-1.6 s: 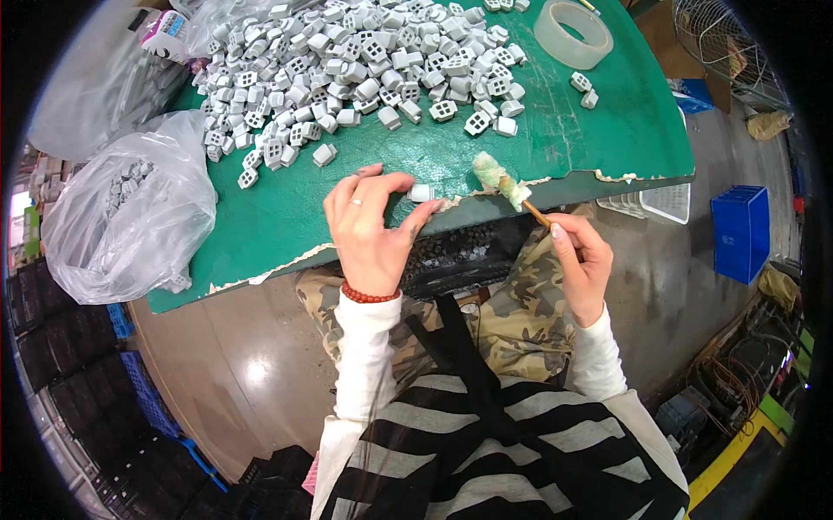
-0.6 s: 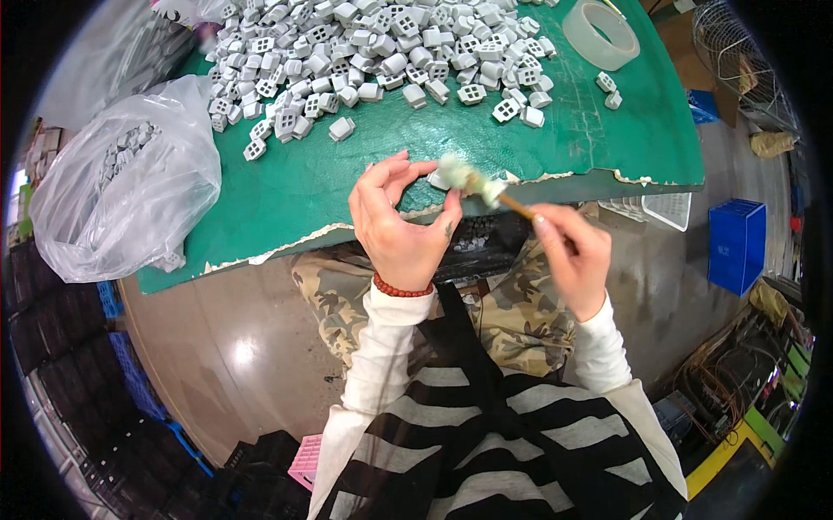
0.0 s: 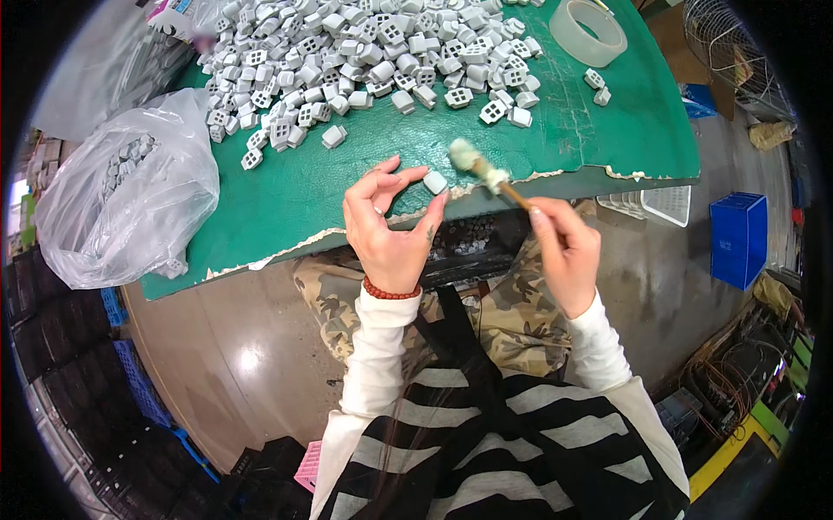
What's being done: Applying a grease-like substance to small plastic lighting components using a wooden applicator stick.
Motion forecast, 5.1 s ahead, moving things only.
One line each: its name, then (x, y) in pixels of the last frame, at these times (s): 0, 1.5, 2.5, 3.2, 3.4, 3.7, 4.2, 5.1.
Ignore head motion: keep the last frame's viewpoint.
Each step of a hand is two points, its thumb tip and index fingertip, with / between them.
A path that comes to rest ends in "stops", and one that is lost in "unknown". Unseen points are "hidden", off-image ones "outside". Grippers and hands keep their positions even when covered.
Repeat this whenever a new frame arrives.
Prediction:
wooden applicator stick with greasy wad: (495, 178) (539, 198) (493, 191) (482, 216) (482, 220) (495, 196) (587, 104) (534, 169)
small grey plastic component: (333, 136) (340, 135) (442, 189) (440, 190) (443, 187) (441, 190) hidden hidden
small grey plastic component: (492, 112) (492, 112) (492, 112) (492, 112) (492, 112) (492, 112) (492, 112) (472, 169)
left hand: (435, 194)/(394, 175) (362, 135)/(319, 127) (437, 206)/(393, 162) (442, 204)/(399, 163) (434, 203)/(399, 162) (437, 204)/(398, 164) (455, 272)/(456, 250) (466, 192)/(453, 139)
right hand: (534, 213)/(531, 204) (566, 240)/(560, 227) (526, 229)/(521, 214) (528, 244)/(523, 231) (527, 247)/(522, 232) (534, 228)/(531, 215) (586, 157)/(595, 167) (560, 210)/(564, 203)

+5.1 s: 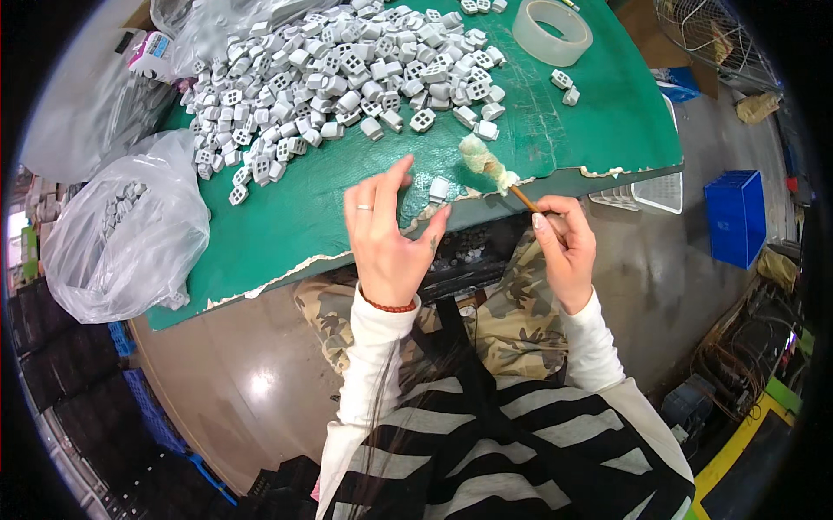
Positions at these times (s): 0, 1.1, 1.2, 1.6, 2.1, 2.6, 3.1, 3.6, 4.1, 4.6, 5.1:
wooden applicator stick with greasy wad: (505, 179) (472, 211) (487, 188) (484, 192) (484, 184) (496, 199) (529, 122) (560, 137) (545, 172) (508, 196) (514, 175)
small grey plastic component: (439, 190) (433, 191) (438, 190) (442, 189) (442, 189) (443, 187) (490, 276) hidden hidden hidden hidden
small grey plastic component: (487, 130) (487, 130) (487, 130) (487, 130) (487, 130) (487, 130) (487, 130) (487, 130) (482, 166) (456, 188) (461, 185)
left hand: (438, 211)/(417, 162) (435, 210)/(421, 183) (435, 209)/(421, 183) (443, 206)/(425, 200) (439, 208)/(424, 198) (441, 207)/(425, 197) (480, 284)/(476, 272) (492, 199)/(473, 192) (479, 182)/(455, 166) (447, 204)/(416, 198) (448, 200)/(409, 191)
right hand: (536, 217)/(539, 210) (516, 233)/(512, 220) (524, 224)/(520, 209) (530, 223)/(525, 207) (525, 215)/(523, 205) (535, 228)/(533, 214) (558, 169)/(553, 159) (575, 193)/(572, 183) (568, 217)/(568, 203) (543, 229)/(542, 215) (543, 211)/(547, 197)

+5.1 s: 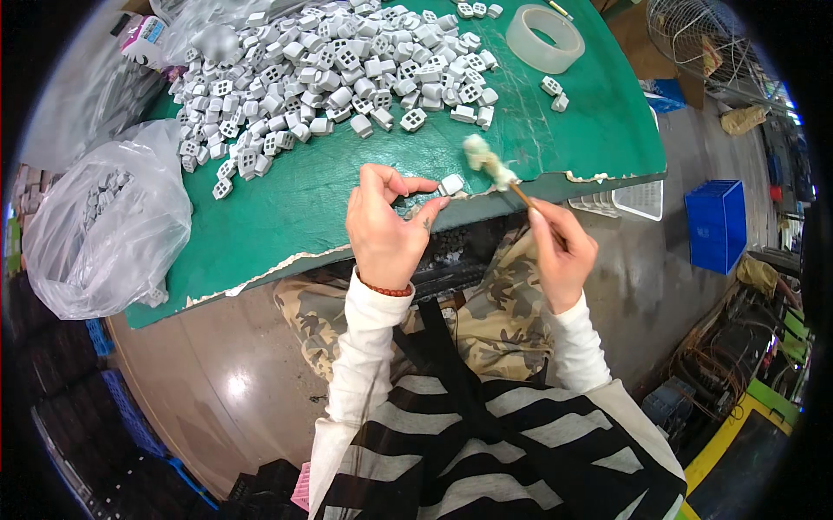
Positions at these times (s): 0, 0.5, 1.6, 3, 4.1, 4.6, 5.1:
wooden applicator stick with greasy wad: (504, 177) (485, 194) (484, 193) (534, 129) (470, 204) (446, 197) (466, 188)
small grey plastic component: (362, 126) (362, 126) (362, 126) hidden (394, 199) (392, 197) (406, 203)
left hand: (436, 199)/(399, 188) (436, 198)/(399, 192) (439, 198)/(405, 194) (457, 183)/(448, 145) (400, 214)/(370, 171) (397, 209)/(359, 167) (418, 214)/(392, 174)
right hand: (532, 213)/(535, 199) (519, 230)/(520, 217) (522, 226)/(522, 212) (557, 173)/(555, 158) (510, 232)/(508, 218) (483, 225)/(480, 213) (504, 212)/(500, 202)

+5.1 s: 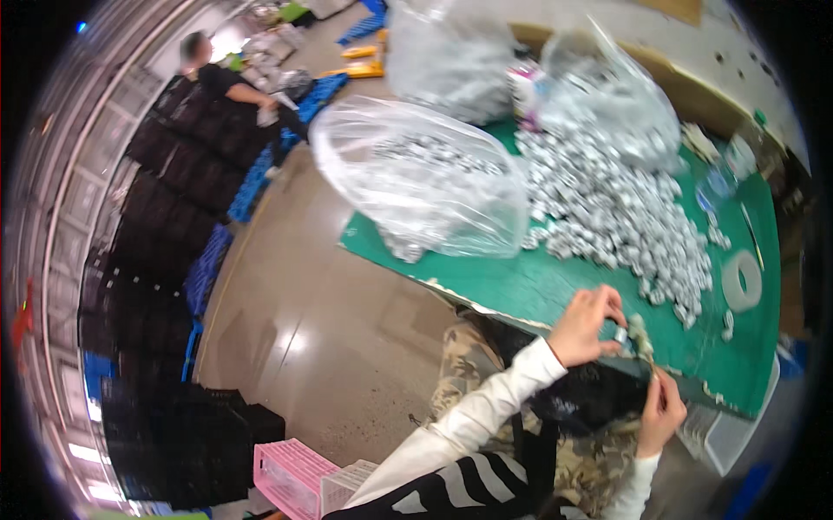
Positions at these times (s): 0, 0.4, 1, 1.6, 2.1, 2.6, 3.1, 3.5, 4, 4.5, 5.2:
wooden applicator stick with greasy wad: (646, 350) (633, 349) (642, 347) (631, 346) (681, 370) (675, 377) (645, 359) (625, 355) (638, 337) stops
small grey plastic component: (641, 279) (641, 279) (641, 279) (641, 279) (641, 279) (636, 279) (616, 324) (608, 331) (614, 325) (615, 323) (606, 322)
left hand: (611, 348)/(618, 313) (611, 336)/(613, 293) (600, 333)/(605, 291) (600, 333)/(603, 289) (573, 416)/(583, 392) (628, 290)/(636, 266) (599, 333)/(617, 297) (602, 342)/(607, 310) (607, 335)/(607, 292) (607, 331)/(608, 288) (598, 330)/(597, 286)
right hand: (656, 379)/(658, 371) (652, 375)/(652, 368) (660, 383)/(664, 372) (654, 376)/(656, 366) (682, 407)/(691, 396) (675, 415)/(683, 404) (653, 396)/(661, 384) (641, 387)/(642, 377) (655, 371)/(656, 360) (649, 369)/(654, 363) (655, 377)/(660, 366)

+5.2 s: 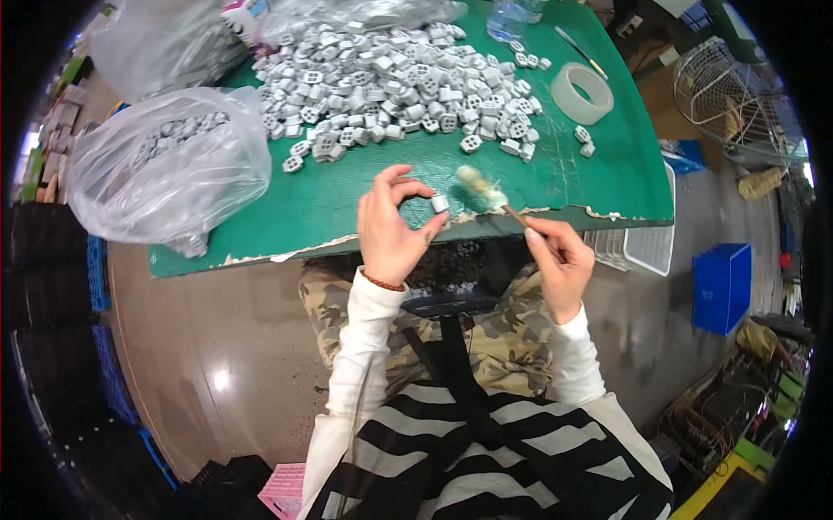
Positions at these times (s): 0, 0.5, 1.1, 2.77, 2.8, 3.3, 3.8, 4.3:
wooden applicator stick with greasy wad: (496, 200) (493, 209) (516, 196) (564, 220) (561, 221) (551, 224) (556, 226) (559, 225)
small grey plastic component: (323, 146) (323, 146) (323, 146) (323, 146) (323, 146) (414, 183) (418, 191) (418, 191)
small grey plastic component: (337, 152) (337, 152) (337, 152) (337, 152) (337, 152) (337, 152) (349, 159) (405, 195)
left hand: (440, 214)/(410, 170) (447, 218)/(415, 173) (443, 219)/(412, 175) (386, 227)/(386, 208) (354, 193)/(353, 171) (407, 200)/(423, 186) (358, 171)/(342, 153) (342, 169)/(329, 146)
right hand: (532, 235)/(533, 222) (525, 239)/(527, 228) (543, 236)/(547, 224) (580, 264)/(586, 249) (581, 264)/(587, 249) (573, 266)/(578, 252) (576, 268)/(582, 254) (579, 267)/(585, 254)

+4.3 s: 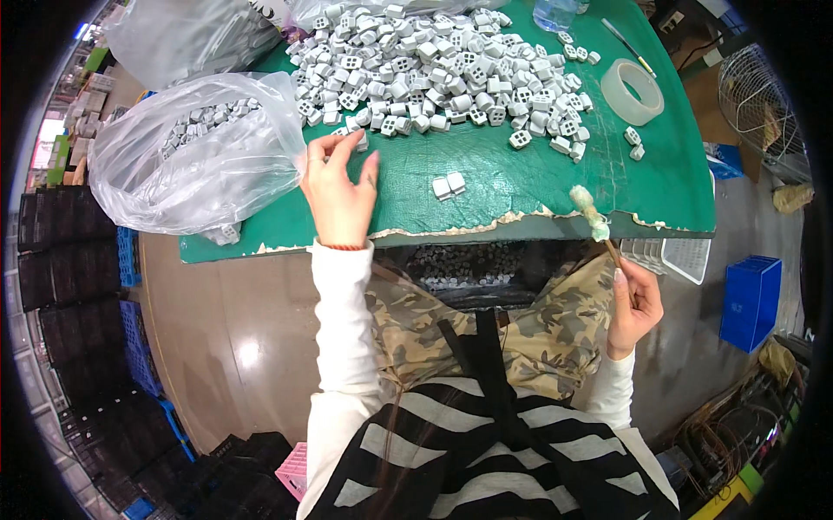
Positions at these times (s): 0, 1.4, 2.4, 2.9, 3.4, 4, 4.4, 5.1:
wooden applicator stick with greasy wad: (599, 227) (523, 222) (482, 200) (513, 219) (557, 237) (544, 229) (540, 230) (597, 248)
small grey plastic component: (456, 183) (499, 209) (494, 211) (495, 210) (495, 209) (495, 209) (494, 207) (508, 275)
small grey plastic component: (441, 188) (482, 204) (478, 205) (479, 203) (481, 202) (480, 202) (479, 200) (495, 271)
small grey plastic component: (361, 140) (469, 200) (464, 199) (465, 199) (467, 197) (467, 197) (466, 196) (485, 271)
left hand: (375, 159)/(361, 136) (488, 225)/(501, 175) (486, 220)/(484, 162) (485, 225)/(481, 164) (484, 223)/(484, 162) (486, 221)/(483, 162) (483, 221)/(482, 163) (496, 280)/(505, 258)
right hand: (616, 274)/(623, 260) (568, 248)/(566, 237) (535, 234)/(534, 216) (551, 250)/(551, 235) (587, 270)/(590, 258) (574, 268)/(579, 258) (572, 269)/(577, 261) (618, 288)/(620, 284)

